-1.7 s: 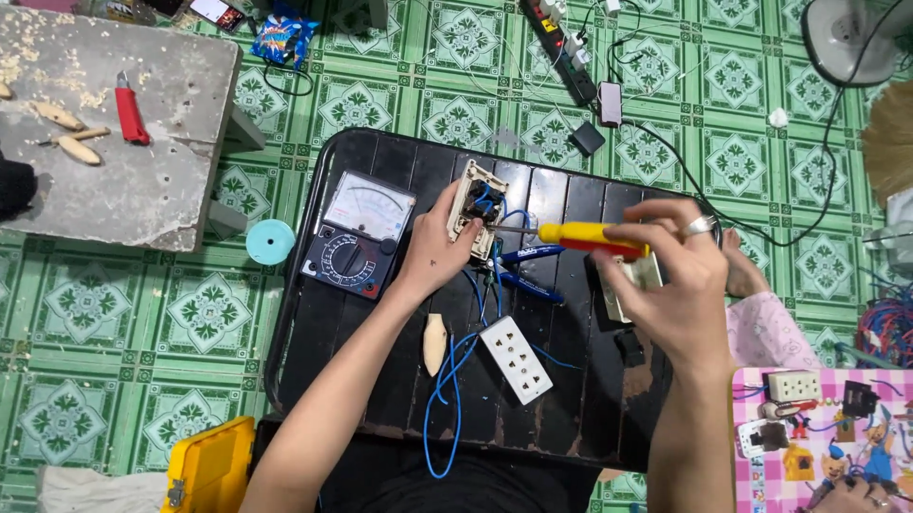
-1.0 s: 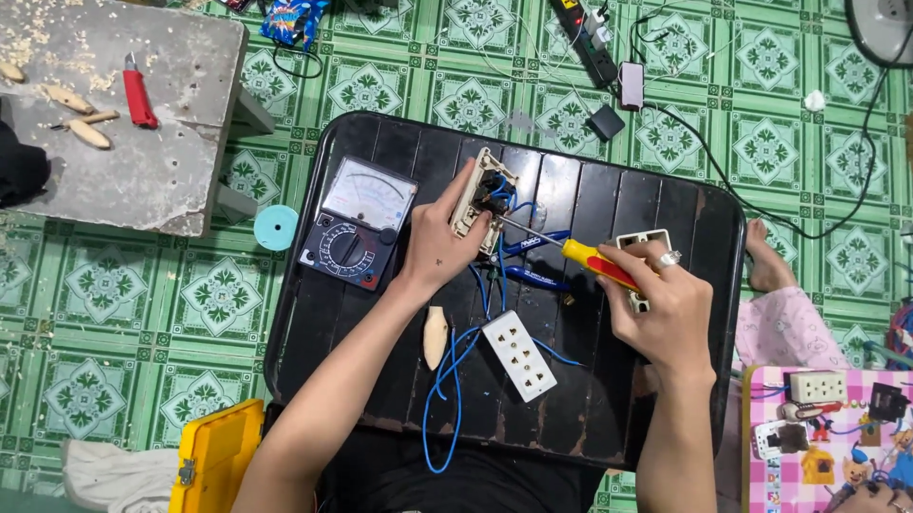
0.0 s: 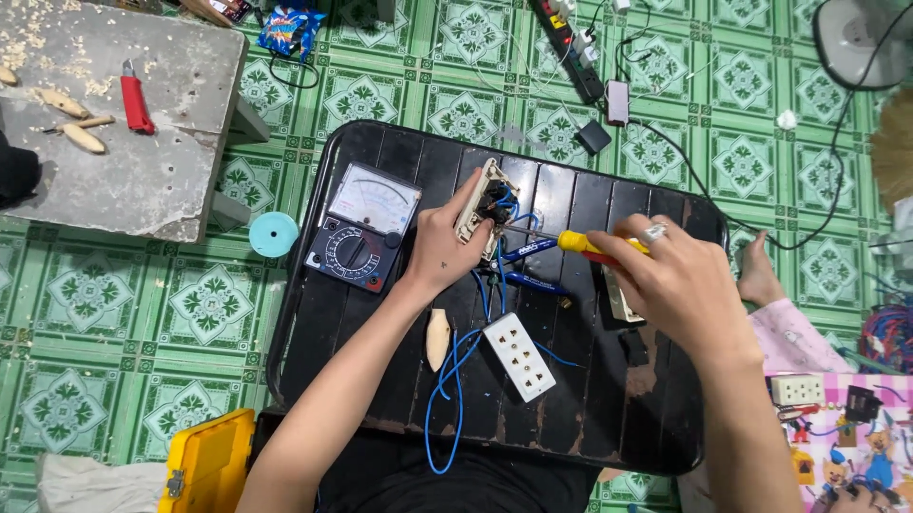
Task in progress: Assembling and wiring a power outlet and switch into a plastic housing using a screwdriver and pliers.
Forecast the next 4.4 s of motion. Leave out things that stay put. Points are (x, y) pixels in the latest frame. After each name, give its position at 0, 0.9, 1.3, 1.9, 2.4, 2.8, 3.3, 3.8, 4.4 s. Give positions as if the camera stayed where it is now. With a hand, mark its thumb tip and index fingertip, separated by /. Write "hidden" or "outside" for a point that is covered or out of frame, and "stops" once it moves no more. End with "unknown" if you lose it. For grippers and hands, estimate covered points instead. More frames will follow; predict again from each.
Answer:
yellow and red screwdriver: (578, 242) (573, 237) (574, 245) (574, 246) (575, 252) (572, 252) (562, 240) (560, 226) (566, 241)
right hand: (606, 252)/(598, 236) (597, 252)/(610, 231) (586, 252)/(599, 237) (592, 249)/(591, 232) (592, 265)/(591, 241) (592, 267)/(595, 250) (572, 247)/(580, 234) (591, 220)/(588, 186) (591, 244)/(619, 213)

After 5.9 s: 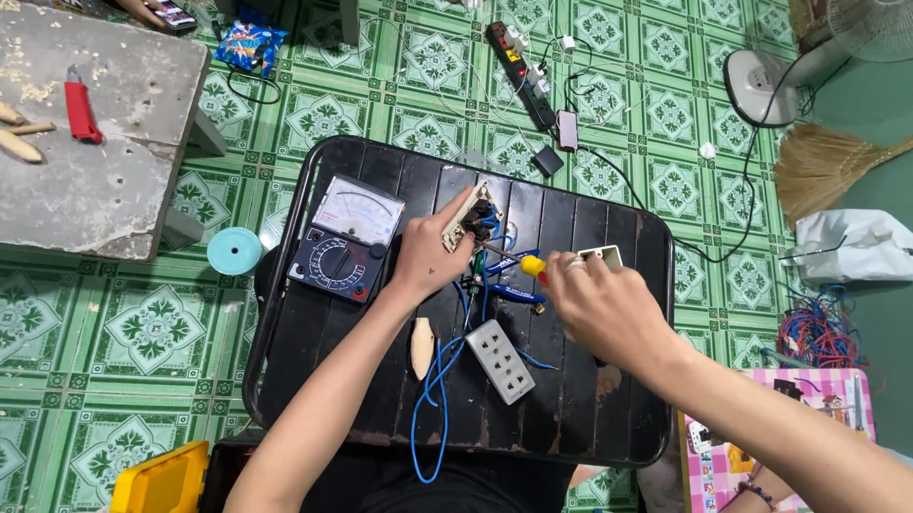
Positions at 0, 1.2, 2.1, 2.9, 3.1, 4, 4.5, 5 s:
yellow and red screwdriver: (534, 265) (536, 267) (545, 265) (552, 258) (548, 257) (572, 253) (566, 284) (568, 321)
left hand: (465, 239)/(471, 187) (464, 239)/(472, 186) (466, 239)/(472, 187) (462, 239)/(469, 188) (462, 239)/(468, 188) (458, 238)/(459, 186) (464, 237)/(461, 197) (447, 249)/(450, 178)
right hand: (562, 273)/(546, 260) (559, 285)/(553, 267) (563, 282)/(562, 254) (555, 265)/(582, 232) (550, 274)/(570, 244) (578, 257)/(605, 236) (565, 302)/(574, 310) (558, 366)/(565, 365)

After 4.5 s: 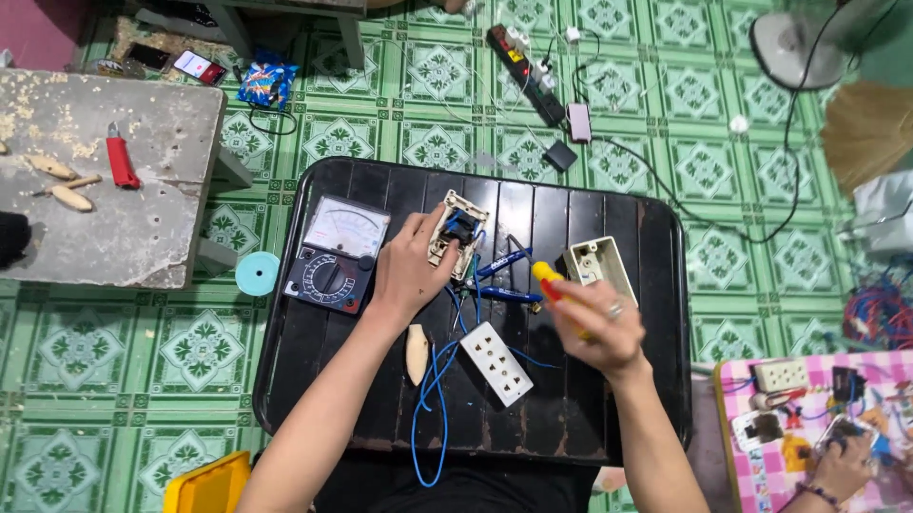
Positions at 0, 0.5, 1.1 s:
yellow and red screwdriver: (548, 279) (562, 317) (572, 344)
cream switch plate with blue wires: (456, 232) (455, 242) (453, 251)
left hand: (451, 242)/(443, 204) (432, 256)/(422, 187) (420, 266)/(417, 193)
right hand: (551, 298)/(555, 305) (555, 363)/(562, 362) (521, 313)/(511, 266)

